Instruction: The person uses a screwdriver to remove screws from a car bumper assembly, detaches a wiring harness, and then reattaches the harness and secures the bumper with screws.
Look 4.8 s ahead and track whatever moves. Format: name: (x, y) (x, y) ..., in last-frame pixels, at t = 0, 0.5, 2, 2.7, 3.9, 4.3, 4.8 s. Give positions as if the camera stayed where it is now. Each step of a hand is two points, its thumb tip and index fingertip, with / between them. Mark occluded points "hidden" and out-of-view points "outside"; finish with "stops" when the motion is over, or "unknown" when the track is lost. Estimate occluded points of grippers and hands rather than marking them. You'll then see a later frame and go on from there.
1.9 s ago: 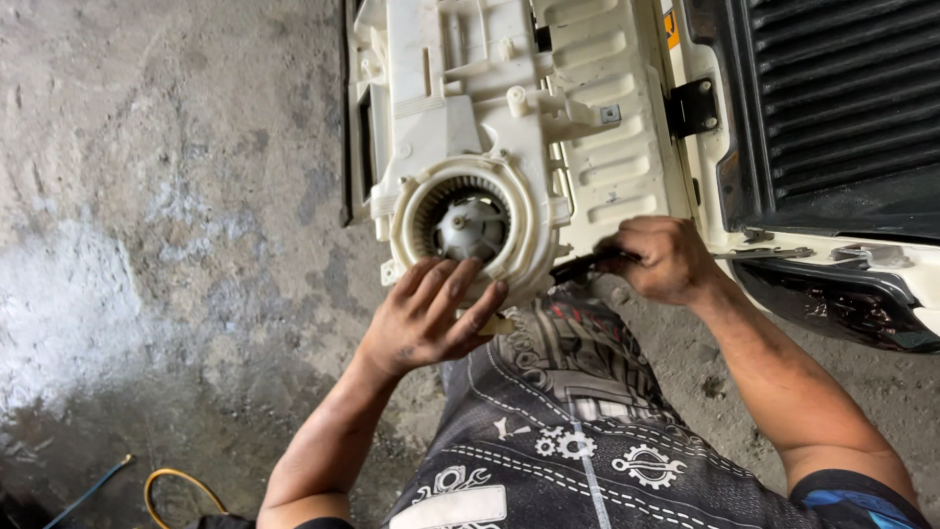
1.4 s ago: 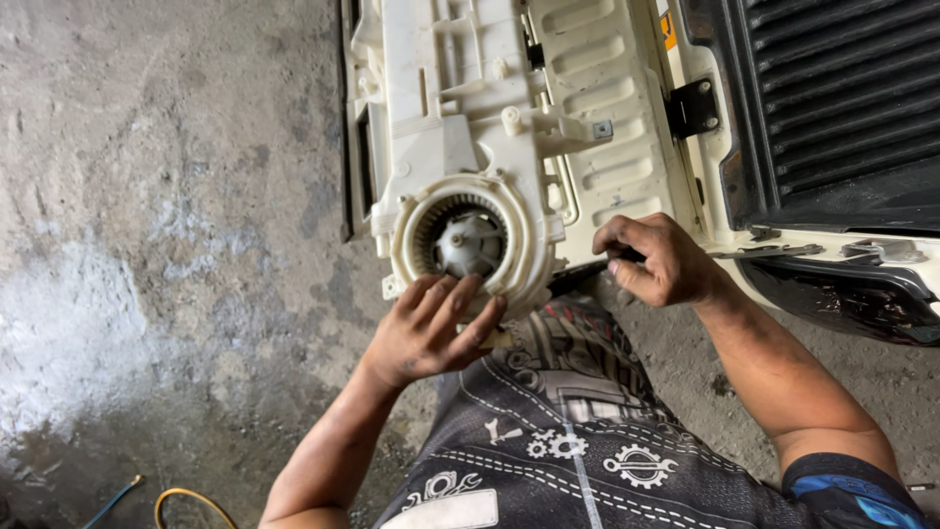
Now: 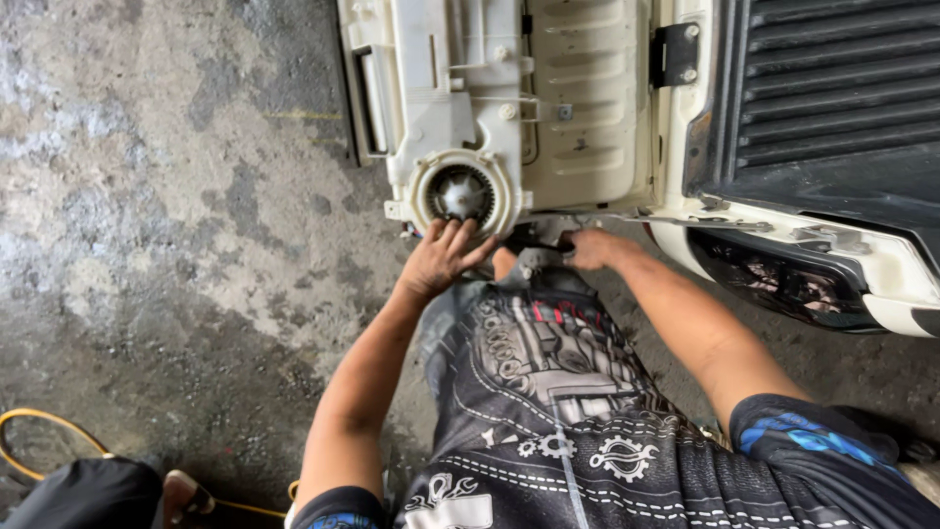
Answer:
white plastic blower housing assembly: (458, 81) (461, 100) (458, 73) stops
black wiring harness: (549, 244) (553, 261) (576, 181) (570, 192) (558, 197) (561, 207) (559, 211)
left hand: (468, 256)/(497, 236) (465, 255)/(497, 232) (527, 232)/(490, 221) (526, 233)/(475, 219) (520, 233)/(512, 226) (520, 229)/(518, 220) (531, 213)/(522, 202)
right hand: (563, 264)/(561, 244) (575, 280)/(587, 288) (527, 146)/(523, 139) (546, 148)/(547, 141) (555, 157)/(555, 162) (564, 202)/(572, 187) (551, 207)/(559, 192)

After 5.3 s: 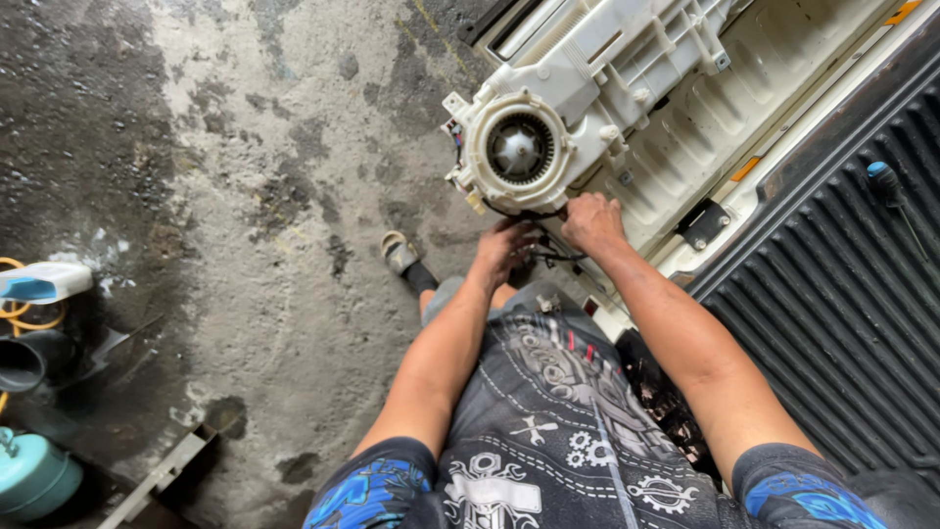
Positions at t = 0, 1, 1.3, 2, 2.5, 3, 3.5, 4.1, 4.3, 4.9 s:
white plastic blower housing assembly: (595, 71) (597, 64) (599, 68) (600, 69) (601, 69) (601, 57) (591, 40) (561, 68) stops
black wiring harness: (552, 235) (564, 240) (565, 244) (553, 238) (541, 232) (536, 231) (540, 213) (533, 211) (529, 209) (533, 226)
left hand: (521, 227)/(524, 219) (541, 219)/(541, 170) (544, 212)/(533, 171) (539, 208)/(527, 176) (540, 202)/(528, 173) (548, 214)/(538, 169) (518, 200)/(510, 163) (488, 218)/(486, 187) (492, 219)/(488, 189) (500, 220)/(493, 188)
right hand: (574, 220)/(573, 216) (558, 207)/(563, 200) (564, 200)/(562, 188) (565, 199)/(563, 198) (549, 188)/(551, 186) (541, 202)/(546, 219) (539, 193)/(540, 199) (544, 186)/(538, 186) (546, 188)/(541, 186) (524, 224)/(524, 231)

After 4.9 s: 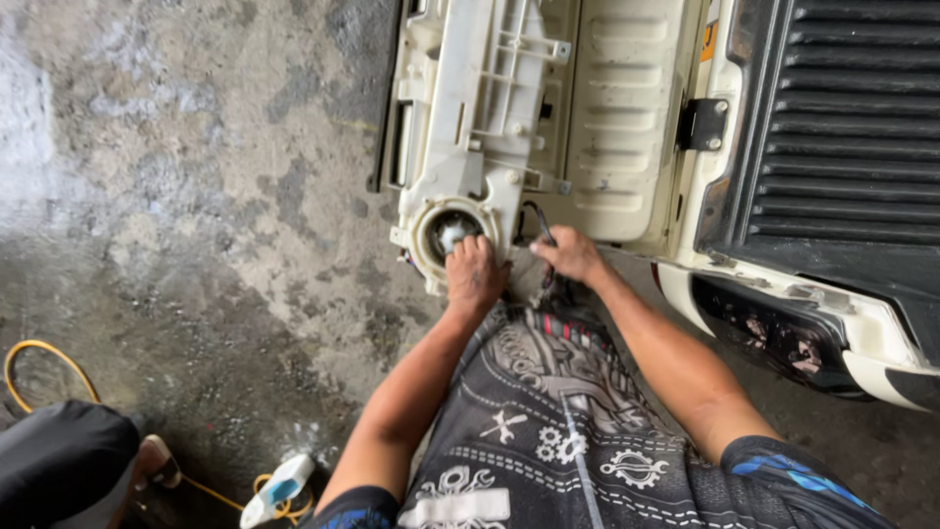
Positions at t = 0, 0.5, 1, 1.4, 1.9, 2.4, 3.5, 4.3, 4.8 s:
white plastic blower housing assembly: (476, 129) (477, 130) (476, 128) (481, 127) (488, 120) (487, 120) (480, 114) stops
black wiring harness: (546, 247) (580, 219) (587, 193) (589, 193) (591, 193) (582, 202) (570, 206) (571, 188) (586, 120)
left hand: (512, 268)/(488, 251) (510, 270)/(488, 252) (509, 270)/(489, 254) (517, 266)/(491, 257) (543, 198)/(510, 122) (540, 193)/(510, 128) (535, 171)/(506, 122) stops
right hand: (537, 251)/(543, 255) (547, 174)/(553, 182) (544, 162)/(549, 154) (544, 170)/(552, 155) (543, 167)/(550, 162) (532, 159)/(545, 155) (571, 243)/(568, 234) (615, 232)/(635, 169) outside

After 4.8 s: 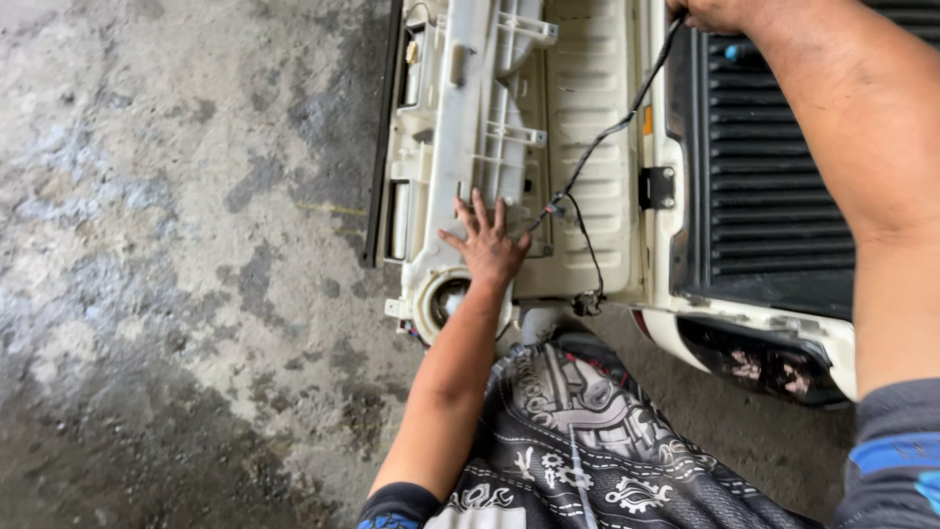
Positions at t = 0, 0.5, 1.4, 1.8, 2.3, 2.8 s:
black wiring harness: (570, 191) (561, 200) (550, 193) (550, 190) (561, 196) (549, 208)
left hand: (529, 239)/(499, 199) (533, 241)/(499, 202) (533, 236)/(500, 199) (534, 235)/(500, 198) (498, 322)/(473, 281) (480, 354)/(472, 324)
right hand: (702, 43)/(683, 32) (603, 47)/(591, 33) (521, 207)/(526, 199) (526, 199)/(530, 184) (553, 242)/(557, 209) (515, 321)/(516, 314)

